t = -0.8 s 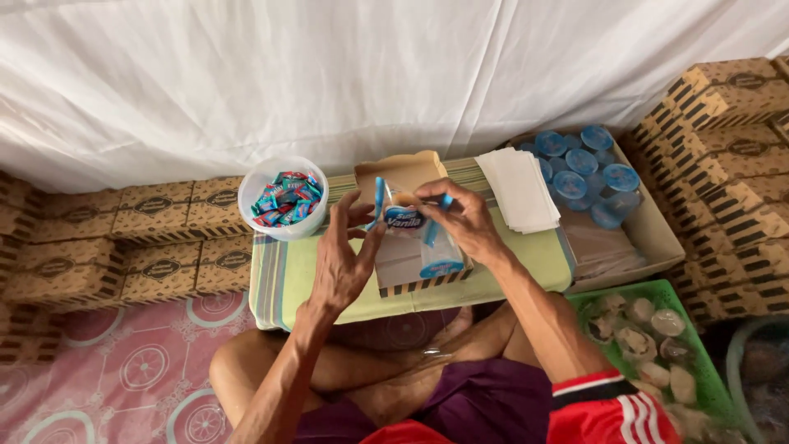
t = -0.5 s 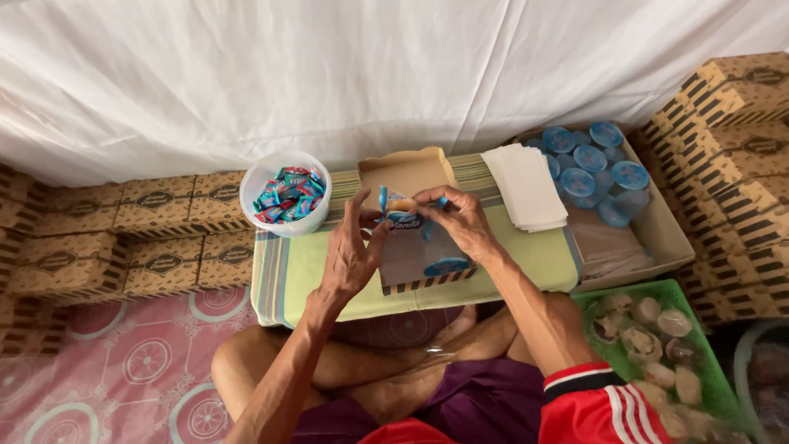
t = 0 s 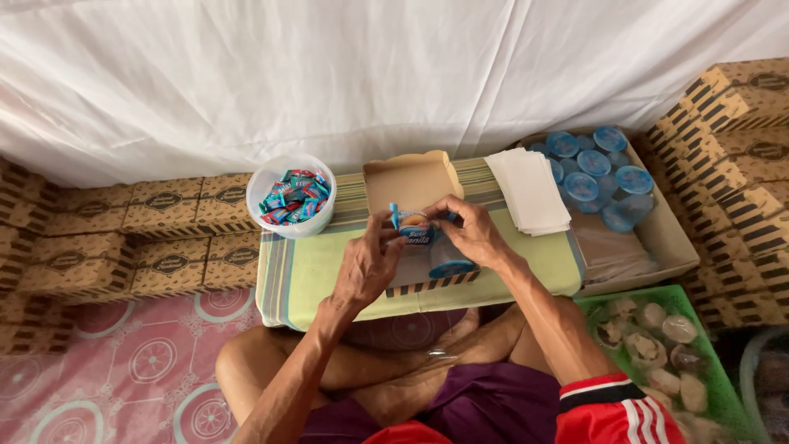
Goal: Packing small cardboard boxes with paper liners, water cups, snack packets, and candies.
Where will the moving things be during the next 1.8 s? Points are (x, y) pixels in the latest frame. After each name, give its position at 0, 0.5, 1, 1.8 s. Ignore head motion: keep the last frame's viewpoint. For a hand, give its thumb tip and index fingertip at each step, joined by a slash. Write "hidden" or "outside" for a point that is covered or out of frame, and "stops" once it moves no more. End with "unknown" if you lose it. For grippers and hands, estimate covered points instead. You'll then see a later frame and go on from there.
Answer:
left hand: (404, 242)/(394, 213) (397, 246)/(394, 242) (414, 266)/(406, 239) (418, 262)/(398, 232)
right hand: (434, 224)/(426, 215) (418, 226)/(404, 229) (419, 255)/(416, 242) (422, 256)/(409, 229)

